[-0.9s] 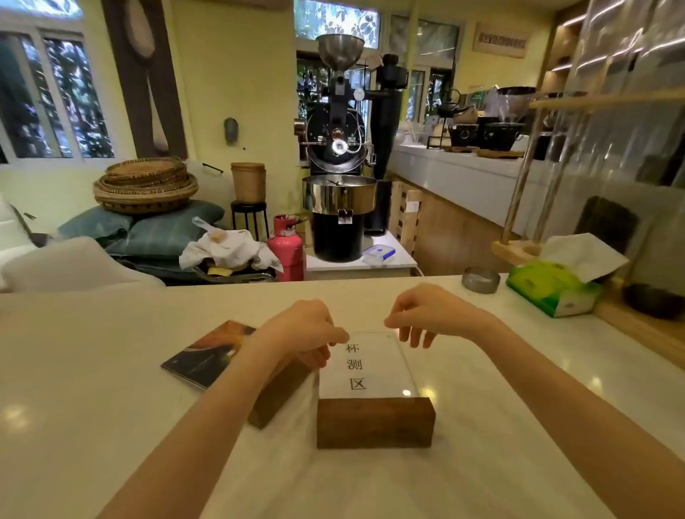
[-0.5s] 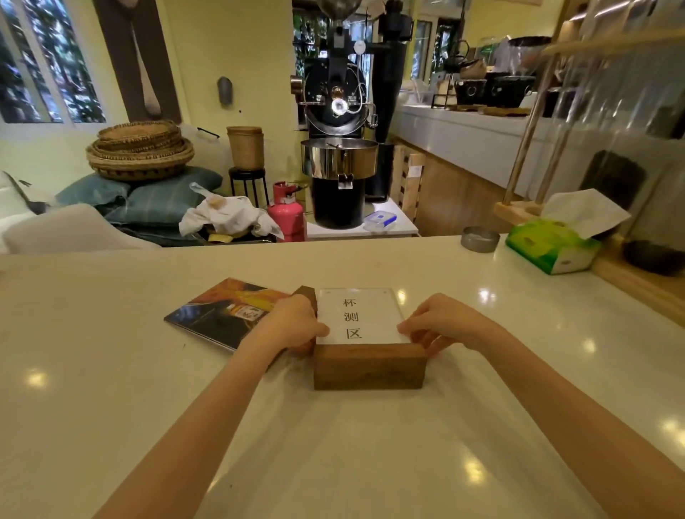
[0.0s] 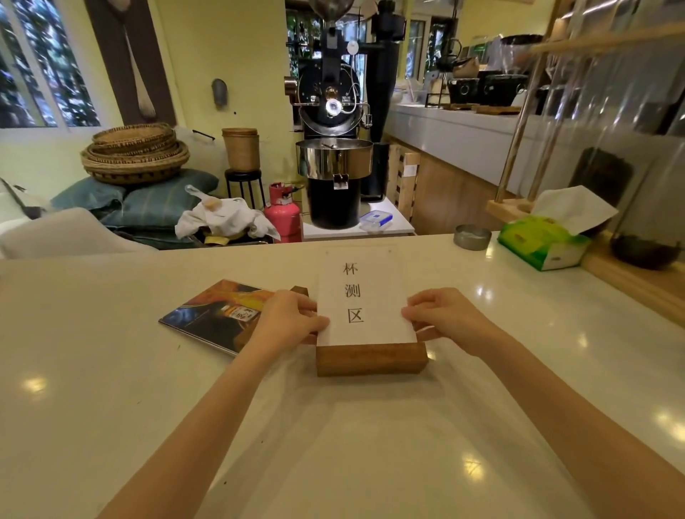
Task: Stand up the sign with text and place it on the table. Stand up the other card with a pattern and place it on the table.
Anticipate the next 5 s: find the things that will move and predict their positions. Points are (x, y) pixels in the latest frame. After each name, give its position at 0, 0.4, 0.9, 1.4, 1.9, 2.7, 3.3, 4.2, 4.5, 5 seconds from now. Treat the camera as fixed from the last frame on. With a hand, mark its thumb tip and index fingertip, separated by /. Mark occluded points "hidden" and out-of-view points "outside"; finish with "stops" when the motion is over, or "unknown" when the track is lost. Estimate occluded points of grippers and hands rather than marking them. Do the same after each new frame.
white text sign with wooden base: (365, 309) (369, 289) stops
illustrated card with wooden base: (232, 317) (232, 317) (232, 317) (232, 317) (232, 317) (209, 289) (181, 283) (179, 288) (181, 289) (191, 296)
left hand: (328, 320)/(322, 308) (330, 312)/(322, 300) (329, 311)/(321, 298) (261, 297)/(264, 298) (213, 343)/(215, 358) (177, 307)/(169, 295) (137, 306)/(124, 286) (170, 329)/(160, 312) (168, 327)/(161, 316) (179, 334)/(174, 321)
right hand: (400, 312)/(399, 308) (408, 301)/(406, 296) (410, 300)/(406, 295) (342, 324)/(344, 335) (240, 274)/(242, 285) (255, 267)/(255, 274) (228, 270)/(234, 266) (283, 337)/(274, 324) (391, 320)/(413, 303) (393, 310)/(392, 292)

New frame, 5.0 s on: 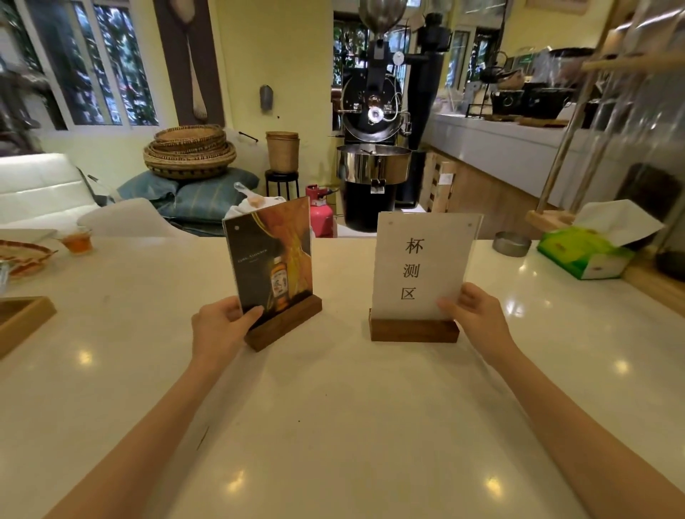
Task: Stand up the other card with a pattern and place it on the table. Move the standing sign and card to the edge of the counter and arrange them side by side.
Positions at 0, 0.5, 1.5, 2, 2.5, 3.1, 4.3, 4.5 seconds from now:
white text sign with wooden base: (421, 277) (457, 272) (667, 256) outside outside stops
illustrated card with wooden base: (273, 271) (364, 271) (579, 261) (629, 263) (655, 263) stops
left hand: (259, 301)/(253, 292) (365, 309)/(362, 309) (604, 301)/(588, 284) (656, 303)/(631, 278) outside/(654, 282) (663, 328)/(656, 309) (682, 327)/(660, 308) outside/(663, 309)
right hand: (440, 299)/(439, 283) (472, 301)/(475, 302) (653, 290)/(656, 297) outside outside outside outside outside

